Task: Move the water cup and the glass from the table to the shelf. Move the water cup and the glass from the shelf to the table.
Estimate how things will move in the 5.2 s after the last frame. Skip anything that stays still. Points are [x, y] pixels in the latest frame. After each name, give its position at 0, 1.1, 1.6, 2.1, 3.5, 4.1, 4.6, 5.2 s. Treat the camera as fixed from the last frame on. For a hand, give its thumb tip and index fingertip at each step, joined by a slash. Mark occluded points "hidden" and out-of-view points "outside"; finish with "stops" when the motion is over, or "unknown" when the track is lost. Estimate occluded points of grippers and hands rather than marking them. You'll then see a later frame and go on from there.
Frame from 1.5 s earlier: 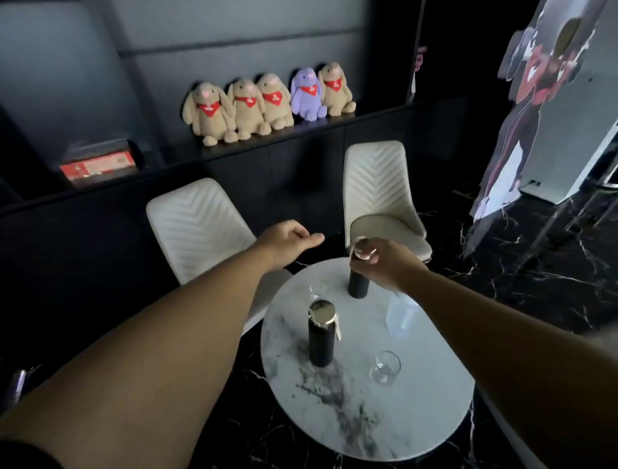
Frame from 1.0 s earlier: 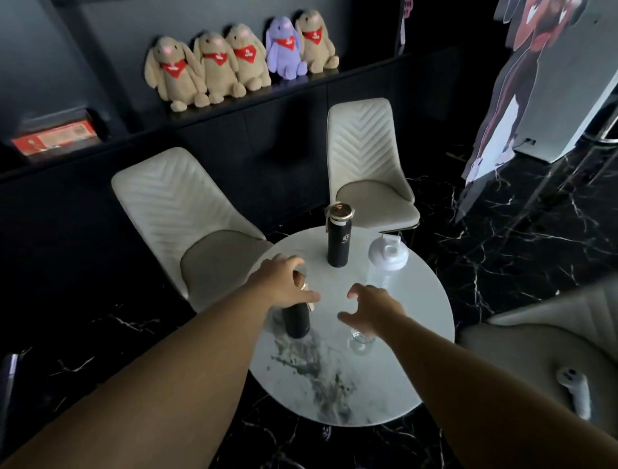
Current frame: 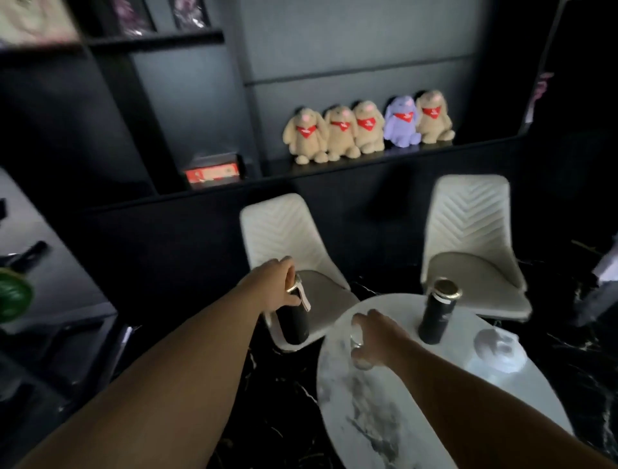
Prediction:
black thermos with gold lid: [293, 312] [52, 199] [73, 177] [88, 170] [97, 171] stops
small clear glass: [359, 350] [106, 193] [108, 174] [122, 174] [142, 179] stops
left hand: [294, 299]/[284, 278] [54, 186]/[38, 173] [72, 167]/[60, 155] [88, 163]/[84, 155] [78, 140]/[75, 140] [76, 124]/[76, 132] [174, 105]/[179, 114] [330, 135]/[332, 143]
right hand: [348, 349]/[347, 323] [99, 197]/[105, 187] [104, 176]/[106, 167] [119, 174]/[124, 167] [121, 156]/[130, 152] [144, 141]/[149, 140] [233, 138]/[243, 136] [348, 187]/[365, 189]

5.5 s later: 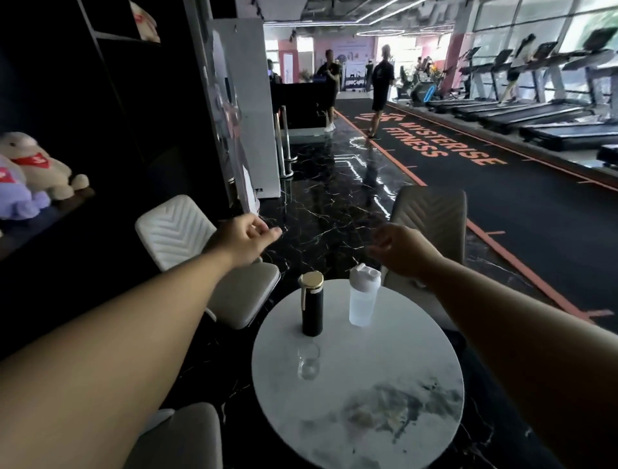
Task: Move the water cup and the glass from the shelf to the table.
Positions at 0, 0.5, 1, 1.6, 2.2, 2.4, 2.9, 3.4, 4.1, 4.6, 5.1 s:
black thermos with gold lid: [312, 305] [312, 305] [316, 301] [167, 297] hidden hidden hidden hidden hidden hidden hidden
translucent white shaker bottle: [363, 296] [363, 296] [363, 296] [270, 261] hidden hidden hidden hidden hidden hidden hidden
left hand: [282, 230]/[268, 239] [341, 262]/[312, 254] [330, 291]/[308, 277] [185, 273]/[133, 259] unknown
right hand: [366, 250]/[371, 241] [359, 271]/[362, 254] [361, 294]/[353, 270] [258, 268]/[241, 229] unknown

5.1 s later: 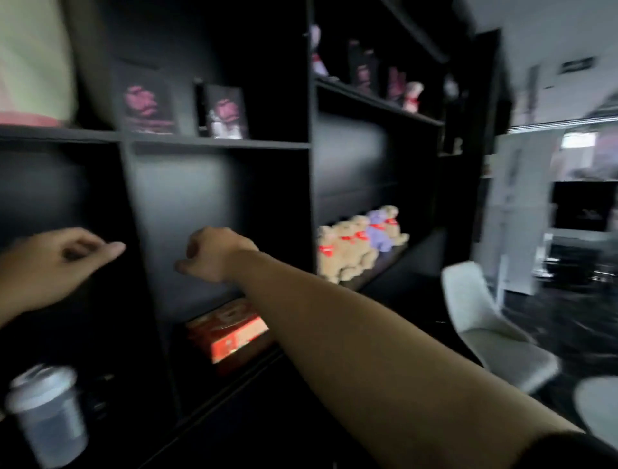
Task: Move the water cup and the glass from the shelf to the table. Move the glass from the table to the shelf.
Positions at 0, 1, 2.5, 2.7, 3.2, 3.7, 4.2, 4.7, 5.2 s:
small clear glass: outside outside outside outside [574, 258] [363, 348] outside outside outside
left hand: [129, 245]/[115, 255] outside outside [610, 324]/outside [554, 253]/[563, 247] [349, 342]/[352, 323] outside outside outside
right hand: [188, 267]/[206, 262] outside outside outside [572, 256]/[559, 246] [365, 345]/[344, 320] outside outside outside

